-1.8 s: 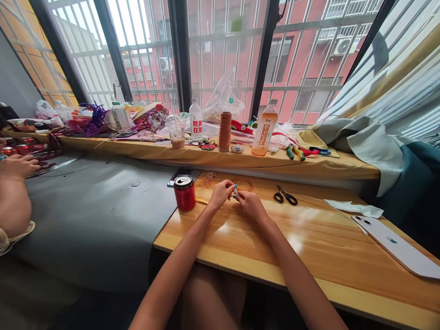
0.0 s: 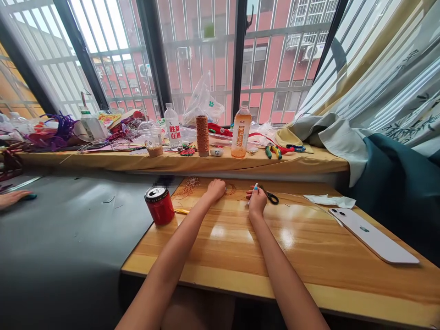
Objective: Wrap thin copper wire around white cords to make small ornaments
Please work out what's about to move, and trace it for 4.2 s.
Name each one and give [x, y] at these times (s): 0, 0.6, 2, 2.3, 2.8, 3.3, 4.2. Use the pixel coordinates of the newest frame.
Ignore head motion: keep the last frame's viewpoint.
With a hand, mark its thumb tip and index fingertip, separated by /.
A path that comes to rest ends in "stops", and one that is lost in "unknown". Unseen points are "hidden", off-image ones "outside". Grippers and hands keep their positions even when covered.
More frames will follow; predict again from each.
small white cord bundle: [254, 192] [253, 191] [232, 185] [220, 187] [224, 189] [221, 197] [225, 200]
thin copper wire strand: hidden [232, 189] [243, 169] [220, 192] [223, 193] [231, 188] [226, 194]
left hand: [225, 189]/[223, 188] [226, 189]/[227, 189] [235, 164]/[236, 167] [220, 190]/[221, 193] [221, 193]/[223, 196] [219, 196]/[217, 198] [220, 200]/[225, 200]
right hand: [256, 185]/[250, 187] [256, 185]/[250, 187] [235, 186]/[231, 184] [224, 190]/[219, 188] [227, 187]/[227, 189] [222, 198]/[220, 202] [223, 199]/[222, 205]

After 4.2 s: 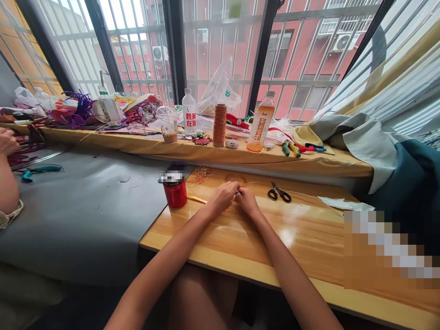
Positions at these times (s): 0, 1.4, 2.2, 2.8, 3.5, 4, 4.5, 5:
small white cord bundle: [238, 192] hidden [238, 186] [239, 190] [241, 197] [235, 175] [231, 191] [244, 182]
thin copper wire strand: [239, 186] [239, 183] [237, 188] hidden hidden [235, 185] [229, 184] [233, 190]
left hand: [234, 191]/[239, 192] [230, 195]/[231, 196] [236, 192]/[237, 195] [235, 193]/[237, 195] [231, 195]/[235, 196] [233, 184]/[234, 188] [230, 195]/[233, 200] [236, 191]/[240, 193]
right hand: [235, 191]/[234, 197] [234, 192]/[231, 198] [239, 183]/[237, 191] [238, 186]/[236, 192] [235, 191]/[236, 194] [239, 183]/[236, 188] [234, 188]/[233, 192] [241, 185]/[238, 190]

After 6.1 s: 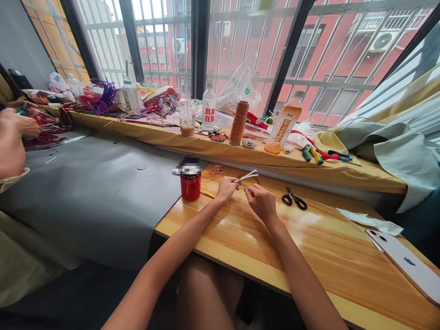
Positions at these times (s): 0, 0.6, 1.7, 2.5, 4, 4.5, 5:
small white cord bundle: [247, 176] [259, 195] [251, 187] [255, 185] [252, 191] [254, 188] [254, 187]
thin copper wire strand: [241, 184] hidden hidden [252, 190] hidden hidden hidden
left hand: [240, 184]/[243, 186] [249, 193]/[254, 195] [249, 189]/[253, 190] [248, 195]/[250, 196] [250, 191]/[252, 189] [249, 190]/[254, 185] [247, 191]/[252, 188]
right hand: [247, 189]/[245, 193] [253, 191]/[250, 195] [252, 192]/[248, 189] [256, 187]/[253, 187] [254, 192]/[252, 194] [254, 189]/[252, 191] [253, 187]/[251, 192]

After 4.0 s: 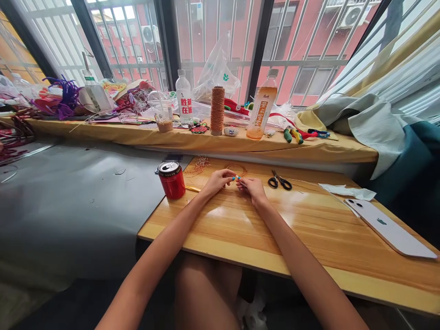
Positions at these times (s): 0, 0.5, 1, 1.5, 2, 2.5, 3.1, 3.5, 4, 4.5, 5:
small white cord bundle: [237, 179] [239, 176] [239, 175] [238, 175] [236, 176] [243, 183] [240, 184] [236, 179] [236, 179] [226, 176] [228, 178]
left hand: [235, 179]/[238, 177] [234, 179]/[239, 173] [233, 180]/[237, 176] [232, 177]/[237, 173] [234, 180]/[234, 171] [236, 179]/[239, 175] [232, 176]/[234, 176] [232, 172]/[231, 172] [232, 171]/[231, 173] [225, 169]/[225, 171] [223, 169]/[223, 172]
right hand: [239, 180]/[237, 181] [239, 177]/[238, 179] [238, 175]/[236, 180] [238, 175]/[236, 180] [237, 177]/[235, 181] [238, 179]/[237, 180] [239, 174]/[233, 180] [234, 180]/[231, 180] [229, 179]/[229, 183] [234, 183]/[232, 186] [238, 181]/[239, 185]

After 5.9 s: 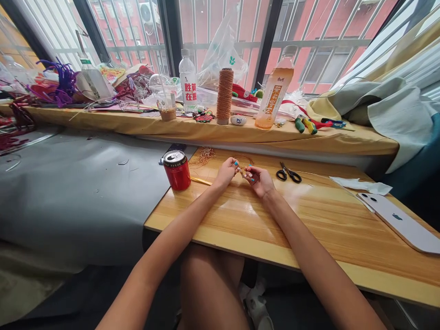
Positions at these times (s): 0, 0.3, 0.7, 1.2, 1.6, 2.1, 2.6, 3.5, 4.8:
small white cord bundle: [244, 171] [244, 171] [247, 172] [244, 163] [247, 159] [242, 169] [255, 171] [244, 163] [241, 168]
thin copper wire strand: hidden hidden hidden hidden hidden [244, 170] [252, 162] hidden hidden
left hand: [240, 162]/[238, 166] [241, 165]/[240, 168] [240, 175]/[247, 174] [247, 171]/[246, 175] [242, 163]/[244, 165] [239, 170]/[240, 171] [246, 165]/[249, 159] [244, 166]/[243, 161] [238, 170]/[239, 166]
right hand: [249, 168]/[251, 169] [251, 168]/[254, 171] [252, 165]/[255, 171] [253, 165]/[257, 171] [253, 164]/[257, 169] [249, 170]/[255, 174] [262, 163]/[269, 168] [243, 170]/[240, 175] [246, 175]/[239, 173]

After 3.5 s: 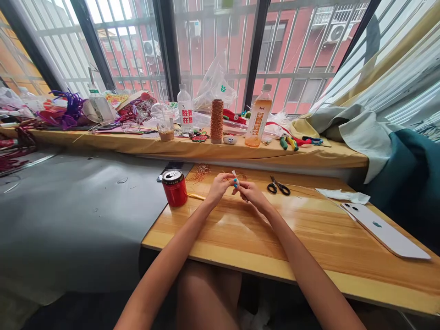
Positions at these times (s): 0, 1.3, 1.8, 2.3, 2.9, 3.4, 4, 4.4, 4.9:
small white cord bundle: [235, 179] [233, 183] [237, 177] [233, 180] [232, 173] [231, 169] [221, 170] [219, 169] [211, 168]
thin copper wire strand: hidden hidden hidden hidden hidden [240, 160] [232, 167] hidden hidden
black-handled scissors: [277, 186] [277, 186] [277, 186] [278, 188] [272, 189] [255, 195] [245, 193] [237, 193] [225, 184]
left hand: [236, 181]/[235, 176] [230, 185]/[231, 181] [232, 180]/[229, 173] [229, 174]/[230, 174] [235, 174]/[235, 166] [225, 167]/[230, 171] [216, 165]/[222, 166] [217, 168]/[222, 168] [208, 169]/[213, 168]
right hand: [234, 185]/[233, 189] [238, 189]/[232, 187] [240, 180]/[237, 184] [266, 183]/[271, 178] [270, 194]/[279, 193] [254, 196]/[261, 202] [241, 191]/[244, 207] [228, 191]/[235, 205] [219, 182]/[225, 196]

